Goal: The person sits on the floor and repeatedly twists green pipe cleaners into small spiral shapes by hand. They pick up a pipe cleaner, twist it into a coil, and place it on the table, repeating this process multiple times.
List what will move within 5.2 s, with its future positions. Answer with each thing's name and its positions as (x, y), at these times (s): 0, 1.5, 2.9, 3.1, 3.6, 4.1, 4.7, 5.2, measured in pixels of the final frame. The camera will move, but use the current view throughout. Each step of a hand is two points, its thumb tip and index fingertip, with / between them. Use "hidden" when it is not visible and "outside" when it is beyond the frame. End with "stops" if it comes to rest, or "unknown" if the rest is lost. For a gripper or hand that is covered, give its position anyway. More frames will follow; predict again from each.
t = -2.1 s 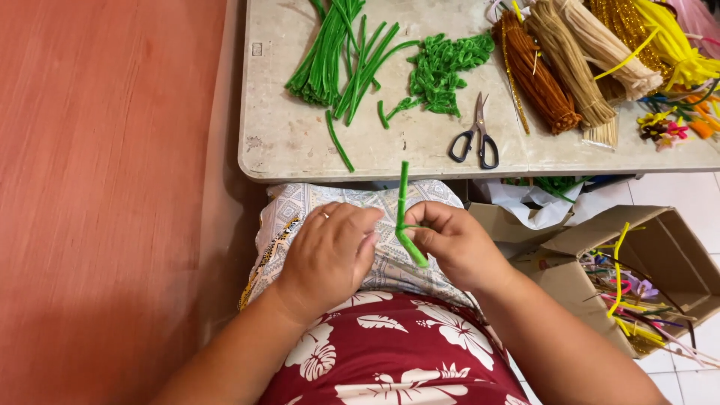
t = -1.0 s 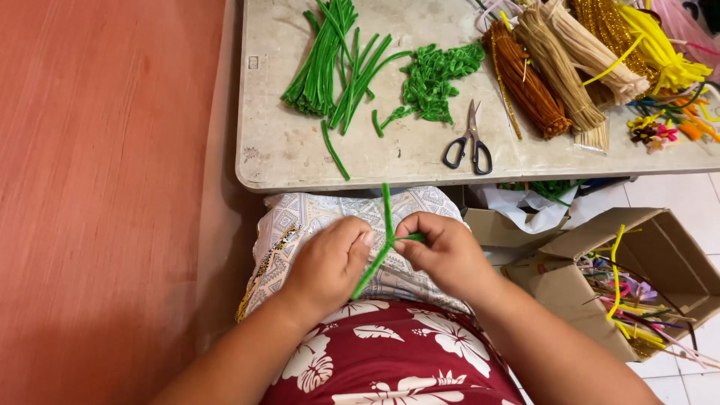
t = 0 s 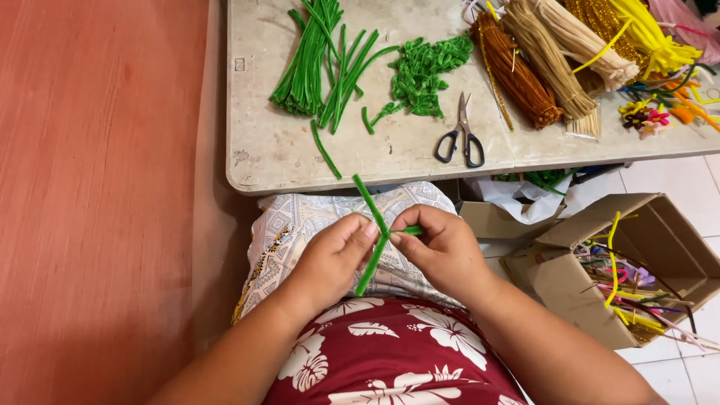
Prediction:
green pipe cleaner leaf piece: (385, 234) (378, 229) (390, 228) (396, 224) (388, 232) (388, 230) (381, 224) (384, 222)
left hand: (373, 228)/(376, 250) (382, 227)/(378, 233) (371, 217)/(377, 209) (380, 226)/(381, 213) (385, 232)/(377, 216) (374, 223)/(371, 217) (367, 213)/(365, 205) (363, 208)/(370, 201)
right hand: (395, 235)/(395, 230) (397, 228)/(396, 223) (392, 240)/(392, 237) (394, 229)/(395, 226) (381, 233)/(381, 234) (387, 238)/(387, 226) (372, 248)/(382, 205) (398, 225)/(398, 213)

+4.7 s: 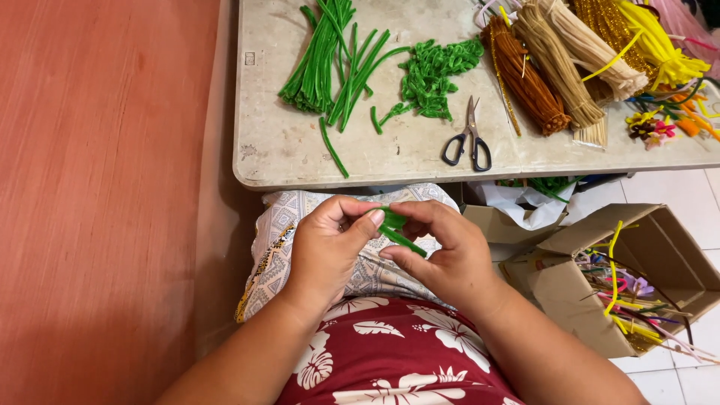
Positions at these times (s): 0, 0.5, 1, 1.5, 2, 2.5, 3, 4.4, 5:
green pipe cleaner leaf piece: (393, 224) (396, 222) (402, 234) (398, 224) (395, 229) (391, 226) (402, 226) (387, 239) (403, 216)
left hand: (379, 212)/(377, 204) (376, 207)/(383, 200) (388, 225)/(391, 237) (388, 230)/(392, 244) (382, 230)/(388, 228) (386, 231)/(390, 217) (385, 234)/(386, 225) (386, 242)/(388, 240) (389, 236)/(388, 239)
right hand: (383, 247)/(395, 205) (410, 225)/(411, 214) (403, 233)/(404, 227) (408, 222)/(406, 214) (400, 224)/(402, 221) (399, 223)/(398, 223) (398, 232)/(397, 207) (395, 231)/(393, 233) (407, 229)/(411, 187)

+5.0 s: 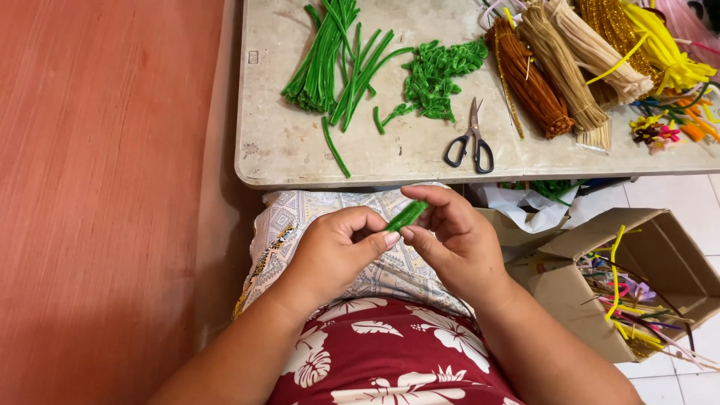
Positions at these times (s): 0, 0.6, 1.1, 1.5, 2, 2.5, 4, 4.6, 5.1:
green pipe cleaner leaf piece: (404, 217) (401, 230) stops
left hand: (390, 236)/(388, 240) (393, 239)/(394, 241) (387, 236)/(390, 236) (383, 241)/(388, 242) (390, 243)/(389, 221) (386, 226)/(387, 218) (387, 246)/(388, 247) (389, 246)/(390, 250) (381, 244)/(383, 248)
right hand: (407, 229)/(412, 188) (404, 230)/(404, 222) (402, 230)/(404, 219) (394, 236)/(397, 232) (398, 231)/(402, 229) (405, 228)/(406, 225) (395, 232)/(393, 223) (402, 225)/(397, 212) (385, 234)/(383, 230)

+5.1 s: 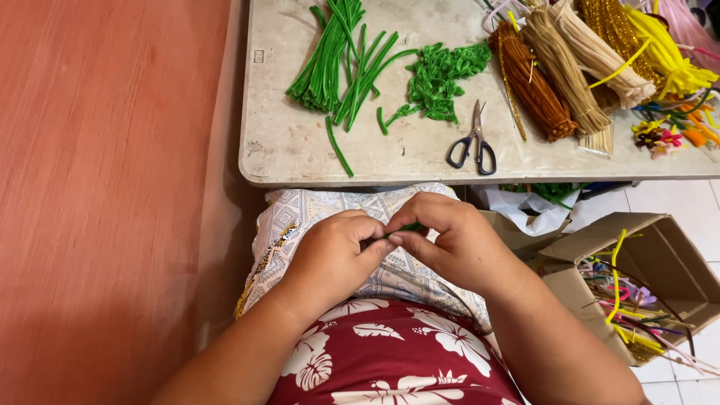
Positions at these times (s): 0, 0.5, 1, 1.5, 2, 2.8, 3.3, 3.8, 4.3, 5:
green pipe cleaner leaf piece: (401, 230) (399, 229) (402, 229) (394, 230) (395, 216) (404, 225) (408, 271) (409, 251) (414, 243) (403, 275)
left hand: (384, 242)/(386, 246) (386, 238)/(389, 242) (391, 248)/(394, 248) (384, 237)/(391, 238) (386, 222)/(390, 229) (393, 232)/(396, 236) (406, 277)/(401, 281) (394, 261)/(394, 261) (395, 248)/(387, 261) (399, 272)/(391, 283)
right hand: (389, 232)/(387, 228) (399, 226)/(395, 218) (408, 223)/(400, 208) (402, 220)/(404, 220) (406, 217)/(407, 215) (406, 230)/(416, 228) (414, 275)/(433, 268) (474, 197)/(414, 234) (417, 247)/(416, 249) (416, 271)/(410, 265)

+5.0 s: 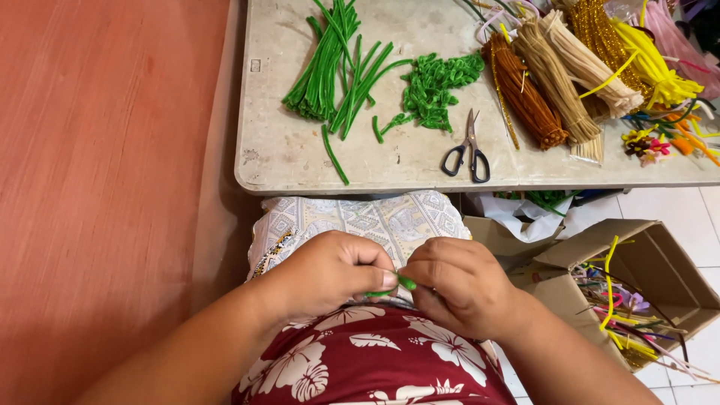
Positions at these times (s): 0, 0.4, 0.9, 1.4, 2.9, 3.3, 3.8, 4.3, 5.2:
green pipe cleaner leaf piece: (398, 283) (401, 242) (404, 255) (409, 235) (404, 268) (420, 247) (398, 268) (413, 249) (406, 220)
left hand: (394, 281)/(387, 291) (381, 244)/(379, 242) (395, 257)/(384, 269) (379, 248)/(389, 248) (407, 261)/(411, 276) (399, 247)/(398, 247) (403, 260)/(404, 273) (399, 255)/(387, 261) (378, 200)/(392, 192)
right hand: (411, 279)/(405, 273) (433, 220)/(407, 226) (400, 260)/(400, 256) (459, 219)/(432, 208) (413, 261)/(414, 255) (432, 232)/(425, 257) (414, 268)/(415, 253) (421, 250)/(421, 261) (421, 231)/(422, 233)

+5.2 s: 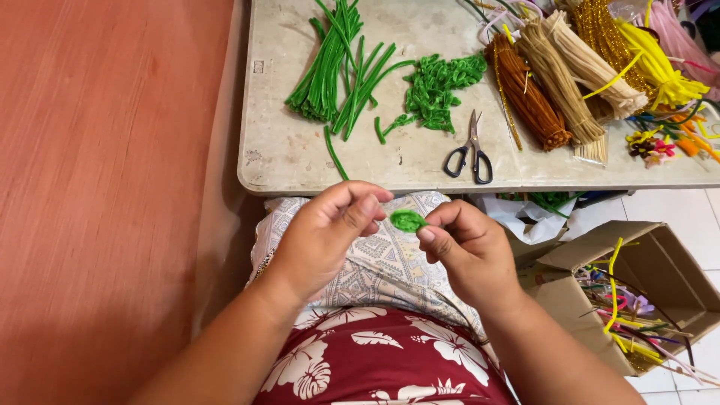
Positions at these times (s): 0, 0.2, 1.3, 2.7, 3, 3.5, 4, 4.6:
green pipe cleaner leaf piece: (407, 220) (403, 212) (390, 230) hidden hidden hidden hidden hidden
long green pipe cleaner: (334, 155) (334, 155) (334, 155) (334, 155) (334, 155) (329, 151) (296, 179) (332, 184)
short green pipe cleaner: (378, 130) (378, 130) (378, 130) (378, 130) (371, 119) (336, 152) (324, 166) (373, 192)
left hand: (378, 200)/(392, 193) (403, 212)/(412, 200) (385, 207)/(404, 209) (264, 212)/(278, 203) (262, 224)/(276, 219) (287, 214)/(300, 210) (310, 205)/(299, 185) (349, 194)/(348, 174)
right hand: (422, 232)/(423, 233) (412, 232)/(414, 230) (387, 245)/(392, 253) (431, 117)/(459, 124) (361, 155)/(371, 139) (343, 185)/(351, 178) (343, 201)/(345, 199) (375, 221)/(373, 217)

